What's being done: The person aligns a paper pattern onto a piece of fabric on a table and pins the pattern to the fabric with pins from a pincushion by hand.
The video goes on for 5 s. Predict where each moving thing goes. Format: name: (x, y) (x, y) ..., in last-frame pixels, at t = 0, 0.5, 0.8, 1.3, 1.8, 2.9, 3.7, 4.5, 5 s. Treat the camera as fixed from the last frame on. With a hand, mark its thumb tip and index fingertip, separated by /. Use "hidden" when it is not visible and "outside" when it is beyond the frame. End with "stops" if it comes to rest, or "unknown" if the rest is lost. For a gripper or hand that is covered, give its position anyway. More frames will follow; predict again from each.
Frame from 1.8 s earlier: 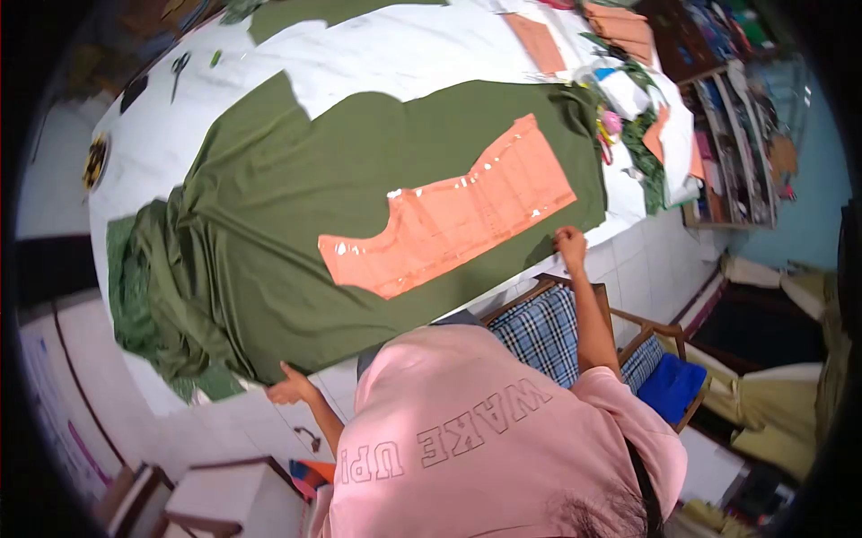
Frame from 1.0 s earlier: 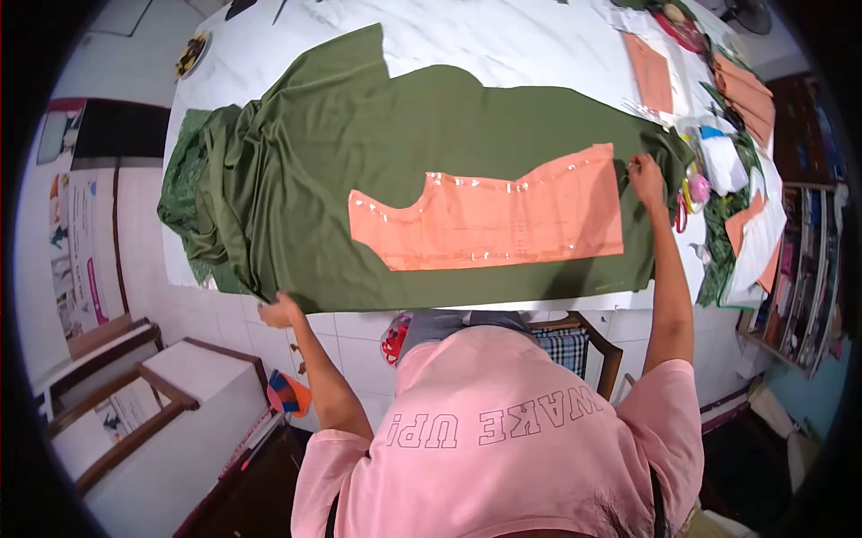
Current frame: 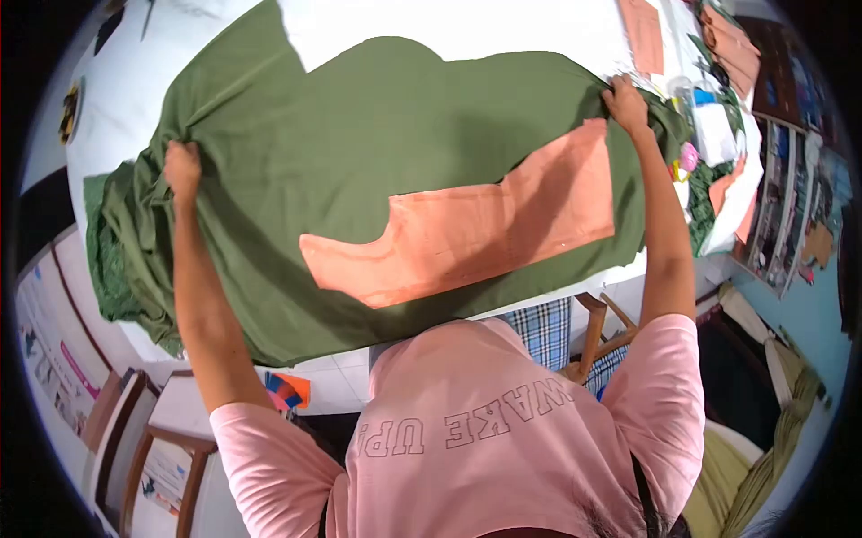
olive green satin fabric: (364, 175) (392, 134) (406, 135) (413, 120) (424, 119) (371, 142) (346, 161) (404, 158) (403, 163)
orange paper bodice pattern: (471, 231) (471, 231) (471, 231) (471, 231) (471, 231) (480, 190) (443, 203) stops
left hand: (190, 140)/(177, 146) (189, 165)/(159, 174) (288, 307)/(257, 316) (282, 314)/(284, 336) (276, 312)/(276, 303) (338, 269)/(339, 272) (322, 311)/(319, 310) (358, 307)/(359, 318) (355, 310)/(357, 315)
right hand: (606, 90)/(613, 85) (623, 97)/(637, 82) (620, 224)/(635, 213) (626, 227)/(633, 230) (631, 229)/(621, 219) (621, 196)/(624, 190) (575, 220)/(575, 217) (599, 240)/(598, 244) (605, 234)/(604, 237)

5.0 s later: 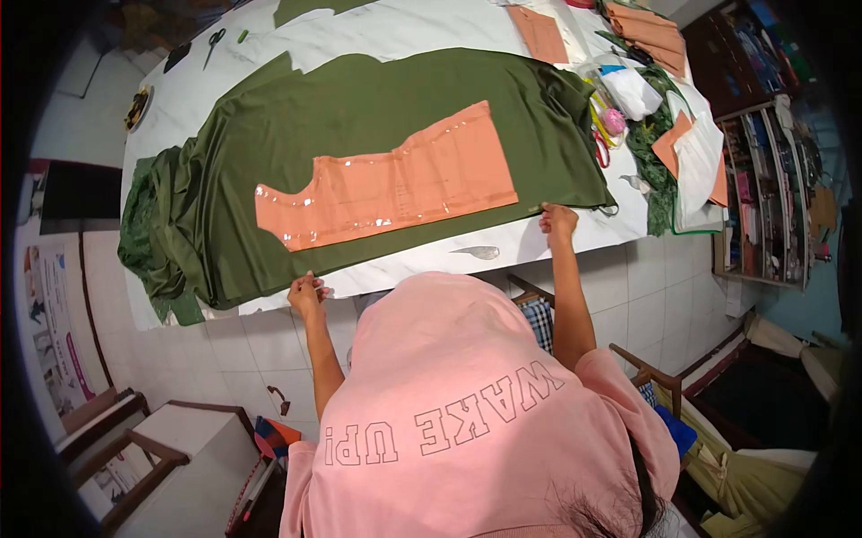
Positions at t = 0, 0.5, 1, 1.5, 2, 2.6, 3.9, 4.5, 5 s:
olive green satin fabric: (350, 143) (344, 142) (328, 143) (344, 143) (345, 143) (318, 146) stops
left hand: (310, 271)/(312, 278) (309, 269)/(316, 278) (291, 267)/(289, 271) (301, 276)/(299, 284) (302, 277)/(299, 283) (289, 275)/(289, 283) (291, 285)/(290, 292) (290, 284)/(289, 292) (270, 290)/(269, 296)
right hand: (546, 204)/(545, 207) (551, 184)/(549, 185) (554, 181)/(552, 183) (545, 199)/(549, 204) (546, 205)/(552, 207) (518, 199)/(528, 182) (517, 197)/(529, 178) stops

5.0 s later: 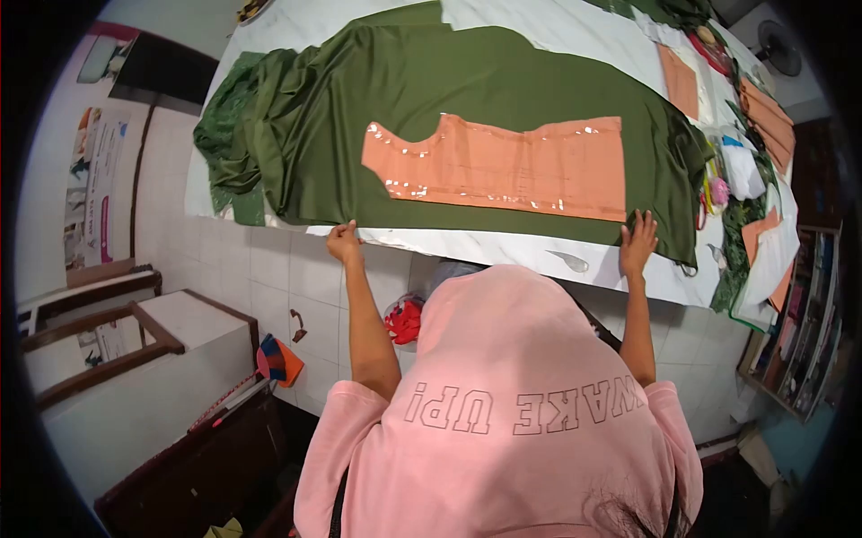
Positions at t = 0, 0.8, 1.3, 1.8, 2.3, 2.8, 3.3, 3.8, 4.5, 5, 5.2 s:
olive green satin fabric: (451, 104) (472, 109) (459, 112) stops
left hand: (350, 220)/(345, 225) (404, 214)/(374, 201) (401, 189)/(400, 195) (385, 203)/(382, 204) (389, 203)/(384, 201) (386, 209)/(381, 208) (388, 205)/(383, 206) (392, 207)/(387, 208) (392, 205)/(387, 209) (388, 205)/(380, 207) (392, 207)/(376, 198)
right hand: (624, 226)/(638, 211) (649, 245)/(665, 237) (621, 204)/(620, 211) (614, 226)/(614, 234) (618, 211)/(623, 213) (617, 208)/(614, 207) (624, 201)/(627, 196) (577, 202)/(595, 182) (567, 203)/(583, 179) (554, 211)/(574, 186) (557, 212)/(578, 189)

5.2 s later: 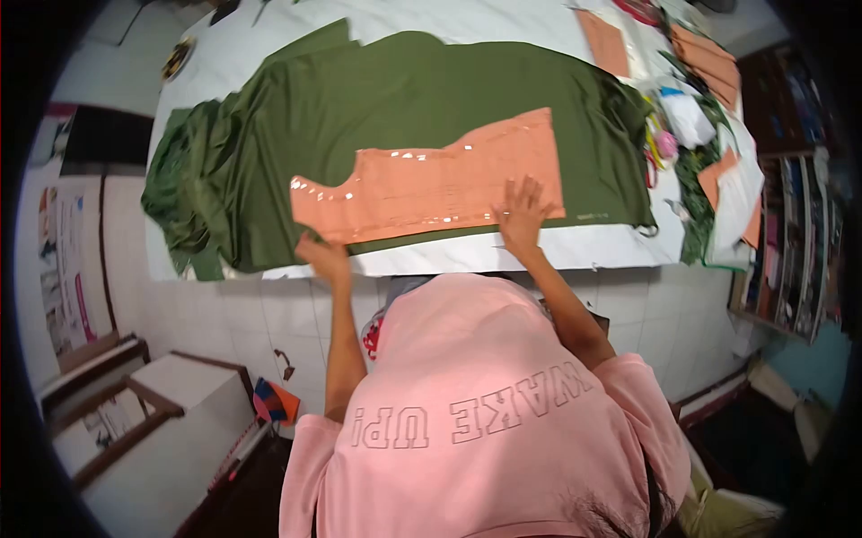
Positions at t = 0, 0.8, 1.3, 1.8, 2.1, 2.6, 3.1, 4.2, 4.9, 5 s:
olive green satin fabric: (391, 128) (391, 128) (380, 124) (380, 127) (375, 128) (377, 132) (370, 131) (412, 121) stops
left hand: (333, 237)/(315, 233) (352, 221)/(326, 207) (250, 258)/(247, 259) (246, 261)/(246, 271) (245, 259)/(246, 264) (250, 277)/(250, 283) (238, 269)/(231, 270) (432, 194)/(415, 163) unknown

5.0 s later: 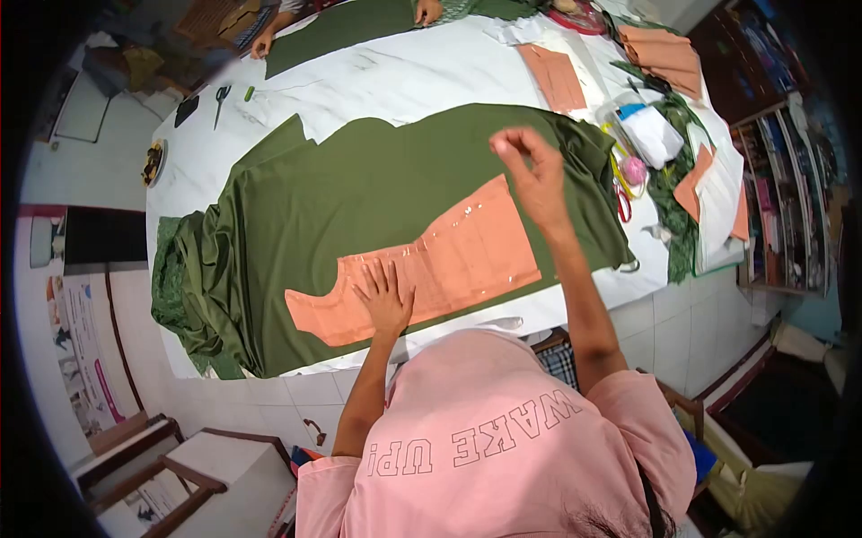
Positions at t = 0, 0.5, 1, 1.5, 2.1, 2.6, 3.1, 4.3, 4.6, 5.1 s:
right hand: (502, 153)/(501, 151) outside unknown

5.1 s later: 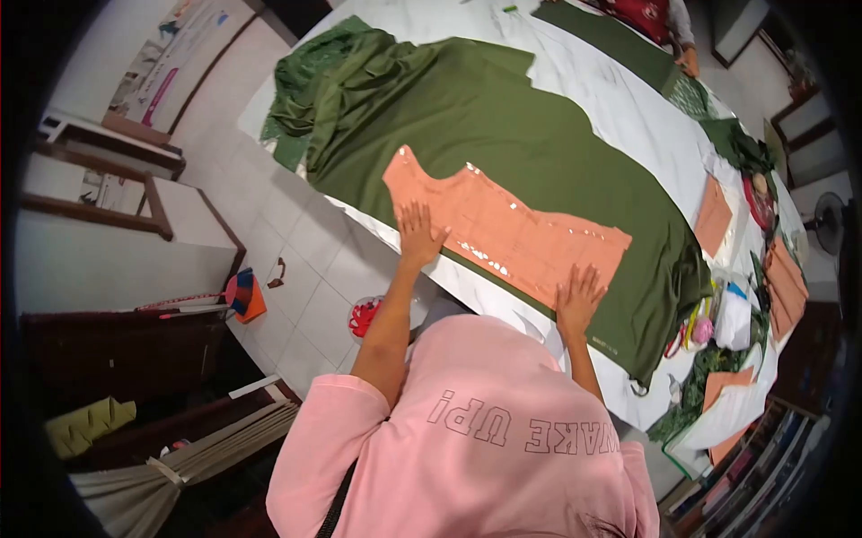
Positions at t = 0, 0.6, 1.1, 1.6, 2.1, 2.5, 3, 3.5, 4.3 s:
right hand: (561, 286)/(578, 265) (595, 315)/(595, 318) (588, 319)/(590, 320) (604, 321)/(604, 323) (580, 320)/(583, 326) (580, 318)/(582, 325) (577, 322)/(584, 328) (579, 336)/(583, 330) (585, 325)/(585, 325)

